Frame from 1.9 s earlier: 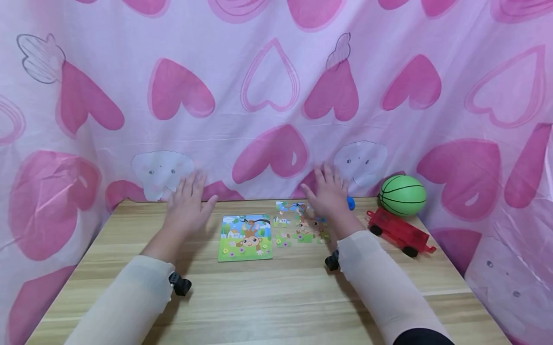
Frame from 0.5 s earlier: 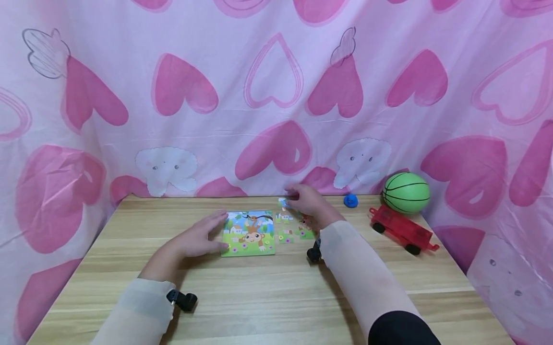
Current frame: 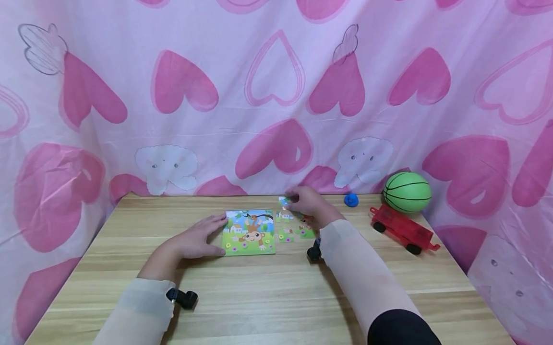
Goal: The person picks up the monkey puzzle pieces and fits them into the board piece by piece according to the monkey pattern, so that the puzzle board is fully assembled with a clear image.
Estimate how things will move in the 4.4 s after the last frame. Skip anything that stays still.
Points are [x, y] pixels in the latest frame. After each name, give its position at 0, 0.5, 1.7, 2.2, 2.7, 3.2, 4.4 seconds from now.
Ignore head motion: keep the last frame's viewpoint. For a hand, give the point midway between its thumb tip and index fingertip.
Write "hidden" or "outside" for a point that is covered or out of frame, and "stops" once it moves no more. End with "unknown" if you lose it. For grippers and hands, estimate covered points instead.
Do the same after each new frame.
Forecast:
puzzle corner piece with white cloud: [285, 202] [286, 200] [236, 215] stops
right hand: [286, 201] [285, 202] [237, 211] [233, 216] [233, 219] [236, 212] [304, 197]

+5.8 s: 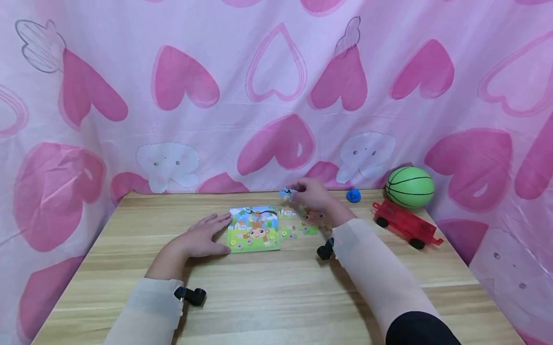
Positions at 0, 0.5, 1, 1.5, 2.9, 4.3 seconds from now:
puzzle edge piece with sky and branch: [288, 195] [262, 204] [252, 208] [253, 211] stops
right hand: [289, 192] [265, 202] [252, 206] [251, 212] [249, 216] [311, 191]

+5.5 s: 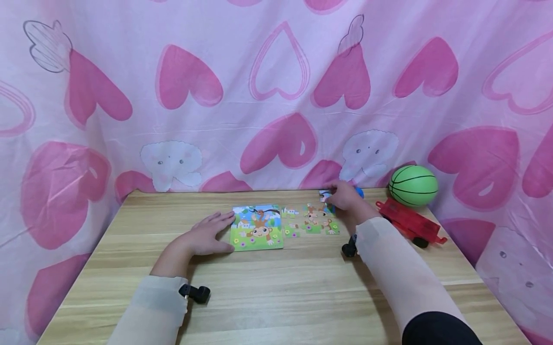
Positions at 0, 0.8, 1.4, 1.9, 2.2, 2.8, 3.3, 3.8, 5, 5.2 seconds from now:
puzzle corner piece with dark branch: [326, 196] [306, 194] [279, 203] [271, 209] stops
right hand: [326, 194] [305, 193] [278, 202] [268, 209] [267, 211] [267, 212] [267, 212] [279, 204] [291, 212] [291, 211]

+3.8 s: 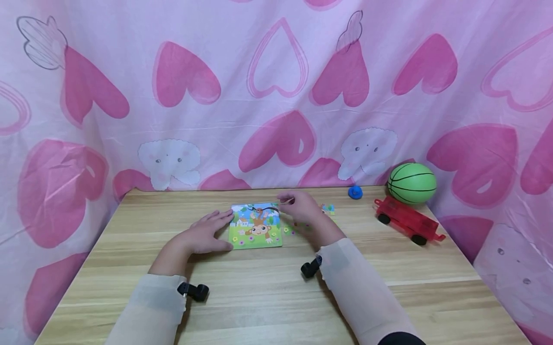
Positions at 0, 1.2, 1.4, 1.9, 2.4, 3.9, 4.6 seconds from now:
puzzle edge piece with little house: hidden [289, 210] [289, 209] [286, 207] [259, 213] [240, 224] [240, 224]
right hand: [278, 203] [289, 211] [289, 209] [288, 203] [259, 211] [240, 226] [238, 227]

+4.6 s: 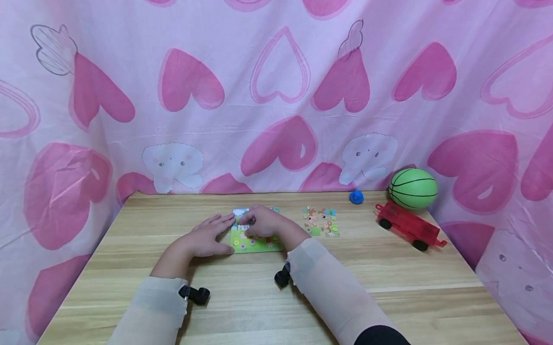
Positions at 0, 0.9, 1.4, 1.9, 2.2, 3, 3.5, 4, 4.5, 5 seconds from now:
puzzle piece with monkey face: [312, 215] [312, 215] [312, 215] [312, 215] [313, 214] [312, 211] [302, 214] [267, 223] [261, 226] [259, 227]
right hand: [240, 230] [274, 208] [306, 204] [310, 211] [309, 213] [308, 210] [302, 203] [265, 215] [255, 219] [252, 224]

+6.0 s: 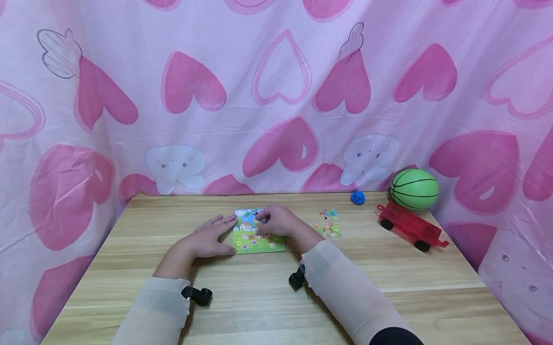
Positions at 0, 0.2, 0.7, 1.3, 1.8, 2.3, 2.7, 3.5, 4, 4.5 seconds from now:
right hand: [255, 227] [254, 227] [255, 227] [260, 219] [306, 206] [333, 208] [336, 212] [334, 212] [334, 214] [327, 206]

